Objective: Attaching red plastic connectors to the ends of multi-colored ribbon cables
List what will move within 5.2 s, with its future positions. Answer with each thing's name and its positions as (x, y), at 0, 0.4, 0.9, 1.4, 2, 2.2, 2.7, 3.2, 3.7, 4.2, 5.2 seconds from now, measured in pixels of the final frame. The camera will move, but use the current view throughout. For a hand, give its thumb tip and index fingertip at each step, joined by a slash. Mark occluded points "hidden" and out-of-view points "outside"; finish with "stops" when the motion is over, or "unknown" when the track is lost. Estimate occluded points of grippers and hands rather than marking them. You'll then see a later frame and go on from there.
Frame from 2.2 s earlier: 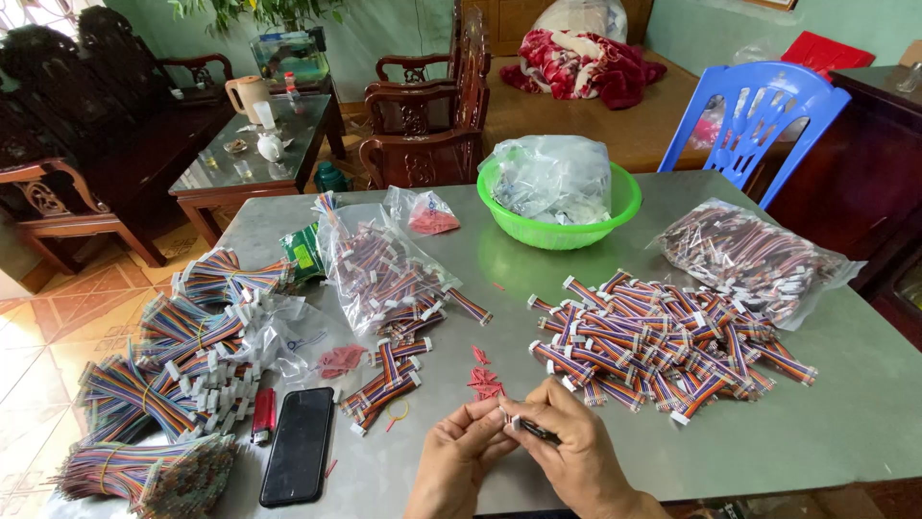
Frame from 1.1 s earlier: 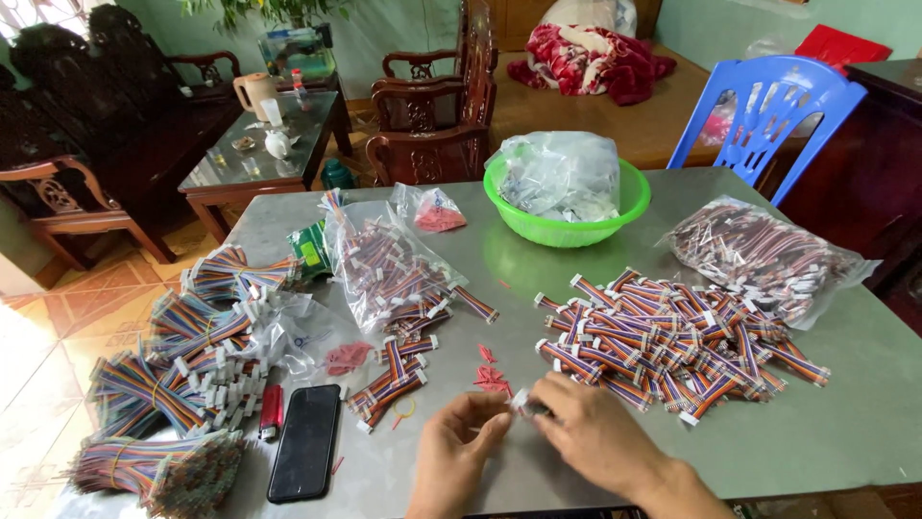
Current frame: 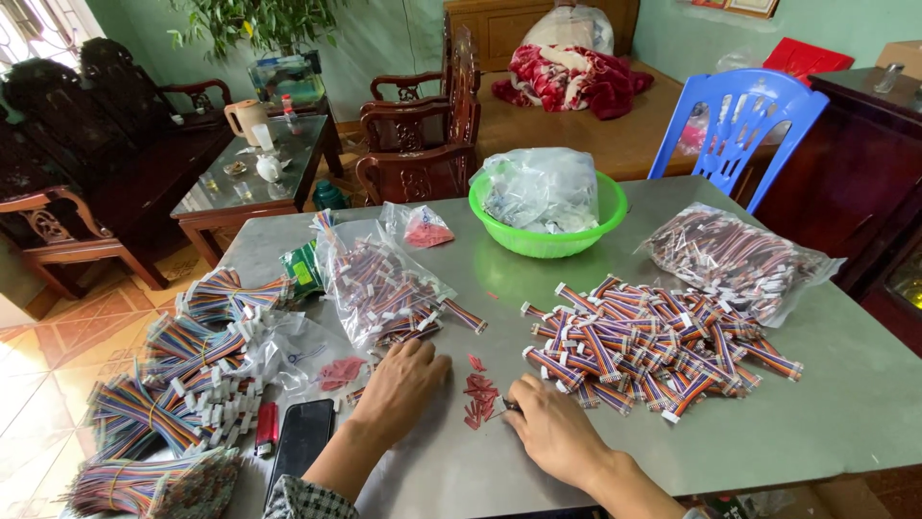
small black hand tool: (511, 405) (559, 397) (540, 426) (526, 432) (522, 421) (514, 421) (542, 355) (487, 409) (540, 390) (527, 436) (515, 419)
multi-colored ribbon cable: hidden hidden (499, 389) (507, 417) (518, 413) (513, 412) (550, 355) hidden hidden hidden hidden
multi-colored ribbon cable: hidden (396, 415) (396, 415) (396, 415) (396, 415) (396, 415) (399, 414) (406, 406) (441, 385) (513, 410) (515, 409)
left hand: (433, 376)/(438, 371) (416, 336)/(438, 323) (479, 393)/(481, 379) (500, 417)/(505, 408) (505, 416)/(504, 406) (501, 416)/(501, 407) (398, 436)/(378, 434) (391, 429)/(388, 422) (415, 403)/(413, 386) (498, 414)/(498, 399) (503, 417)/(503, 407)
right hand: (506, 416)/(520, 415) (555, 408)/(537, 390) (533, 421)/(515, 388) (507, 427)/(493, 401) (520, 422)/(535, 435) (511, 422)/(526, 433) (532, 363)/(535, 354) (487, 419)/(489, 412) (529, 391)/(513, 389) (520, 412)/(506, 402) (518, 423)/(530, 435)

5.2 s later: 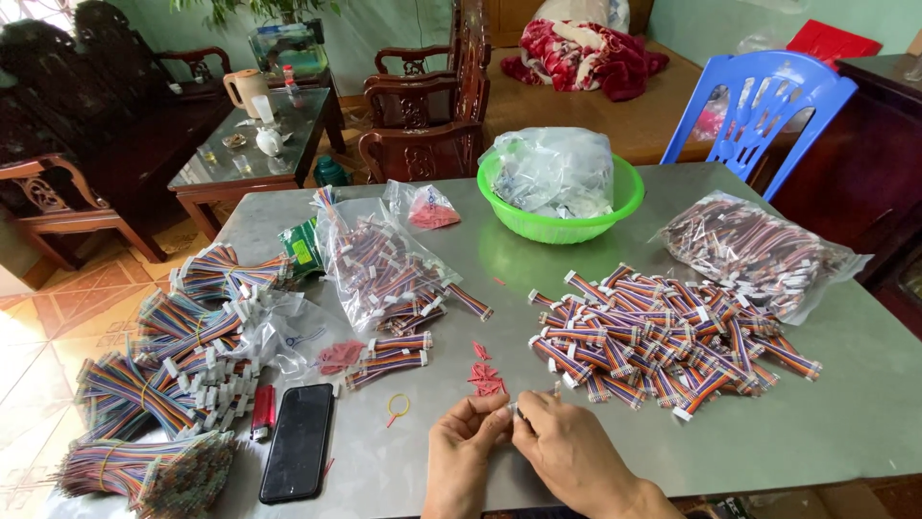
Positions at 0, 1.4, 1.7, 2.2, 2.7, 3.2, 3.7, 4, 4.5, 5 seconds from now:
small black hand tool: (520, 414) (453, 410) (487, 390) (535, 424) (529, 429) (530, 413) (527, 407) (572, 344) (499, 403) (546, 403)
multi-colored ribbon cable: hidden hidden (405, 347) (503, 401) (507, 408) (514, 409) (517, 404) (563, 329) hidden hidden
multi-colored ribbon cable: hidden hidden (374, 386) (374, 386) (374, 386) (374, 386) (374, 386) (385, 376) (423, 373) (467, 369)
left hand: (507, 411)/(507, 400) (393, 336)/(402, 317) (378, 353)/(375, 336) (479, 403)/(481, 387) (497, 411)/(503, 399) (498, 410)/(499, 398) (490, 407)/(492, 399) (398, 380)/(389, 352) (393, 382)/(418, 341) (434, 374)/(436, 356)
right hand: (523, 418)/(535, 430) (484, 407)/(470, 405) (490, 397)/(473, 385) (517, 407)/(506, 388) (505, 426)/(492, 400) (521, 415)/(539, 426) (504, 430)/(513, 391) (560, 352)/(568, 311) (492, 413)/(496, 408) (527, 404)/(515, 388)

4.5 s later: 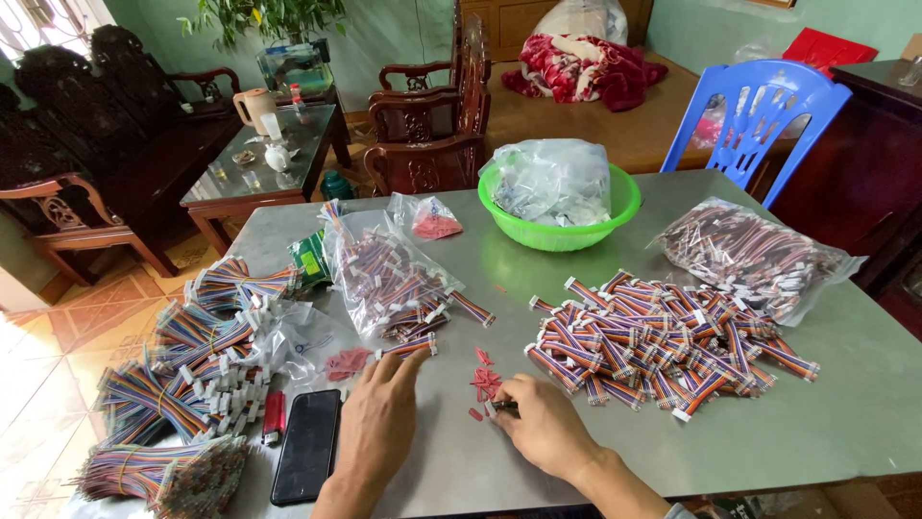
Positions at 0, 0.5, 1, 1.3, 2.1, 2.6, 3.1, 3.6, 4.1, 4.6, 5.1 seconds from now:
small black hand tool: (503, 407) (548, 404) (530, 433) (528, 414) (521, 409) (538, 369) (485, 408) (512, 407) (504, 433) (538, 428) (527, 435)
multi-colored ribbon cable: (427, 374) (468, 369) (513, 408) (513, 406) (512, 400) hidden hidden hidden hidden hidden hidden
multi-colored ribbon cable: (409, 349) (409, 349) (409, 349) (409, 349) (409, 349) (411, 355) (432, 377) (440, 378) (438, 374) (500, 396) (506, 414)
left hand: (400, 386)/(423, 346) (439, 378)/(441, 360) (497, 412)/(499, 400) (496, 410)/(501, 401) (495, 406)/(497, 397) (391, 361)/(399, 354) (411, 375)/(421, 375) (410, 380)/(412, 371) (406, 379)/(404, 369) (476, 403)/(477, 393) (497, 415)/(501, 403)
right hand: (496, 417)/(500, 412) (529, 406)/(517, 391) (517, 418)/(506, 402) (504, 433)/(499, 402) (513, 421)/(510, 401) (536, 374)/(522, 369) (482, 418)/(470, 408) (511, 416)/(499, 412) (519, 430)/(510, 427) (515, 413)/(498, 399) (504, 427)/(494, 403)

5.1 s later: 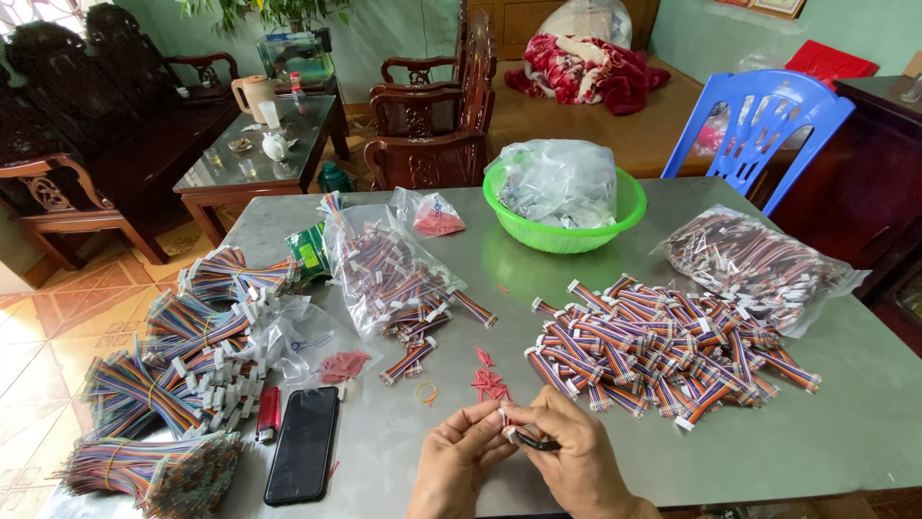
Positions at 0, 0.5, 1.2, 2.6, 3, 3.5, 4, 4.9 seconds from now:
small black hand tool: (533, 440) (539, 424) (530, 435) (557, 391) (530, 374) (529, 391) (524, 392) (542, 426)
multi-colored ribbon cable: (408, 360) (408, 360) (408, 360) (426, 371) (432, 378) (432, 355) (454, 378) (513, 392)
left hand: (500, 417)/(504, 405) (500, 415)/(505, 405) (501, 415)/(509, 404) (418, 372)/(418, 380) (440, 383)/(440, 374) (428, 355)/(440, 347) (418, 385)/(420, 370) (479, 403)/(481, 392)
right hand: (509, 430)/(501, 406) (508, 425)/(496, 398) (513, 433)/(497, 397) (550, 403)/(536, 391) (529, 385)/(520, 377) (521, 397)/(515, 397) (518, 403)/(509, 396) (518, 413)/(508, 403)

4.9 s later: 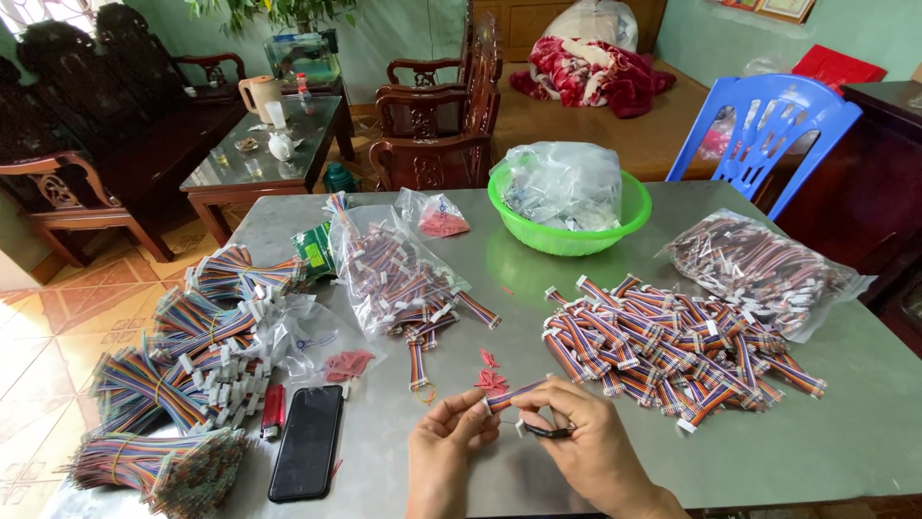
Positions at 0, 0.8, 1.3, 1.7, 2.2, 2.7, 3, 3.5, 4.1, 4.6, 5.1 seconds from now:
small black hand tool: (545, 430) (538, 412) (548, 445) (523, 472) (548, 430) (541, 432) (532, 420) (528, 427) (610, 359) (572, 421) (588, 383)
multi-colored ribbon cable: (516, 395) (517, 409) (487, 377) (489, 379) (513, 410) (517, 419) (520, 416) (518, 418) (602, 352) hidden hidden
handful of ribbon cables: hidden hidden hidden hidden hidden hidden hidden hidden (421, 317) (424, 292) (436, 329)
left hand: (481, 405)/(483, 395) (493, 413)/(495, 404) (451, 393)/(452, 384) (454, 392)/(454, 384) (488, 409)/(488, 401) (503, 419)/(504, 409) (499, 418)/(505, 405) (503, 420)/(503, 410) (474, 371)/(466, 341) (428, 317)/(436, 292) (424, 377)/(444, 336)
right hand: (520, 416)/(511, 405) (524, 418)/(527, 425) (519, 467)/(527, 466) (518, 478)/(524, 471) (529, 432)/(513, 411) (515, 430)/(508, 410) (513, 433)/(501, 413) (521, 424)/(537, 436) (595, 373)/(602, 349) (559, 430)/(566, 418) (582, 392)/(572, 391)

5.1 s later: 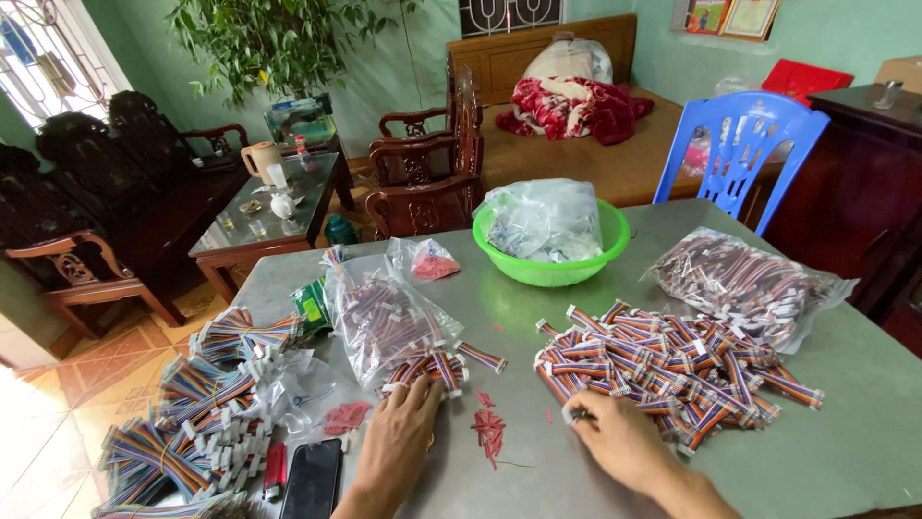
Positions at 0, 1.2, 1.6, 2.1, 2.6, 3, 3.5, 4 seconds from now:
small black hand tool: (582, 415) (549, 423) (559, 442) (553, 473) (530, 492) (523, 495) (540, 470) (531, 477)
multi-colored ribbon cable: hidden (491, 377) (483, 443) (517, 450) (514, 466) (509, 473) (518, 464) (526, 465)
handful of ribbon cables: (428, 373) (408, 397) stops
left hand: (422, 423)/(437, 379) (466, 385)/(480, 381) (446, 455)/(440, 440) (485, 461)/(485, 449) (498, 469)/(500, 455) stops
right hand: (577, 425)/(567, 424) (542, 431)/(548, 427) (579, 450)/(558, 445) (525, 474)/(518, 465) (511, 475)/(502, 458) (514, 480)/(492, 451) (527, 473)/(550, 485) (522, 477)/(543, 489)

